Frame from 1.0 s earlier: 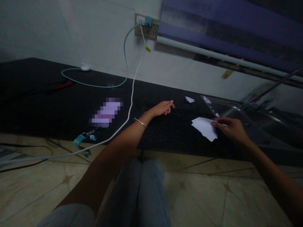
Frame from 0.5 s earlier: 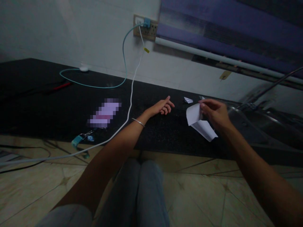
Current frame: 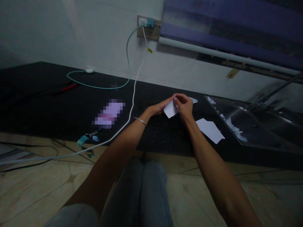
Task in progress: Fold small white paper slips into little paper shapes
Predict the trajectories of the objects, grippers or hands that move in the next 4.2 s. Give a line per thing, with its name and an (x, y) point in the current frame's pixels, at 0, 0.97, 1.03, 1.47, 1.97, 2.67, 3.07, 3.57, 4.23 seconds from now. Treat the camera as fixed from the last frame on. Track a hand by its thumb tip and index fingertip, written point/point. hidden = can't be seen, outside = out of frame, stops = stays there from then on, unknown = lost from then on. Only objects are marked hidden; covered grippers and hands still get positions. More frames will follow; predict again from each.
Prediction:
small white paper slip: (170, 109) (170, 100) (169, 100) (172, 100) (172, 103) (172, 101) stops
left hand: (175, 96)/(180, 105) (172, 101)/(171, 99) (173, 101)/(171, 100) (174, 106)/(173, 102) (174, 97)/(174, 103) (174, 98)/(172, 103) stops
right hand: (174, 98)/(174, 95) (177, 98)/(174, 103) (176, 98)/(174, 103) (174, 101)/(176, 104) (172, 102)/(173, 104) stops

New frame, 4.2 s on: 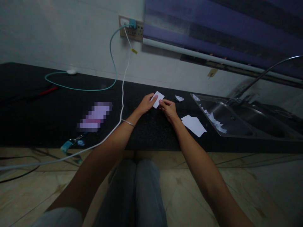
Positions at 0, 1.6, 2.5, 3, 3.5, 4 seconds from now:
left hand: (159, 96)/(157, 101) (158, 96)/(154, 107) (155, 98)/(155, 102) (154, 98)/(154, 100) (154, 101)/(155, 101) (155, 101)/(156, 100)
right hand: (160, 100)/(159, 104) (160, 102)/(160, 105) (152, 110)/(157, 97) (156, 104)/(157, 102) (159, 103)/(164, 94) (159, 103)/(159, 101)

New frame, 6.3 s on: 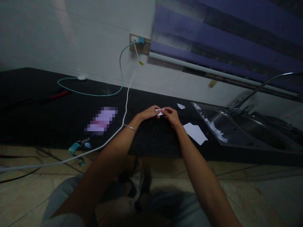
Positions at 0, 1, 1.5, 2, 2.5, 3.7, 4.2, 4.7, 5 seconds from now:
left hand: (165, 111)/(162, 114) (162, 108)/(158, 115) (162, 109)/(158, 115) (160, 109)/(161, 108) (160, 109)/(160, 111) (164, 110)/(159, 116) (163, 110)/(159, 116) (163, 112)/(159, 118) (162, 108)/(159, 113)

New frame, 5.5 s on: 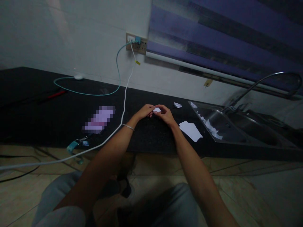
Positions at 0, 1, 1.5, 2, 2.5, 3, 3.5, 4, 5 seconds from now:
right hand: (155, 112)/(155, 107) (160, 107)/(159, 109) (160, 107)/(161, 109) (165, 105)/(166, 106) (159, 109)/(161, 109) (160, 109)/(161, 110) (158, 110)/(158, 110) (160, 108)/(159, 112) (160, 109)/(159, 106)

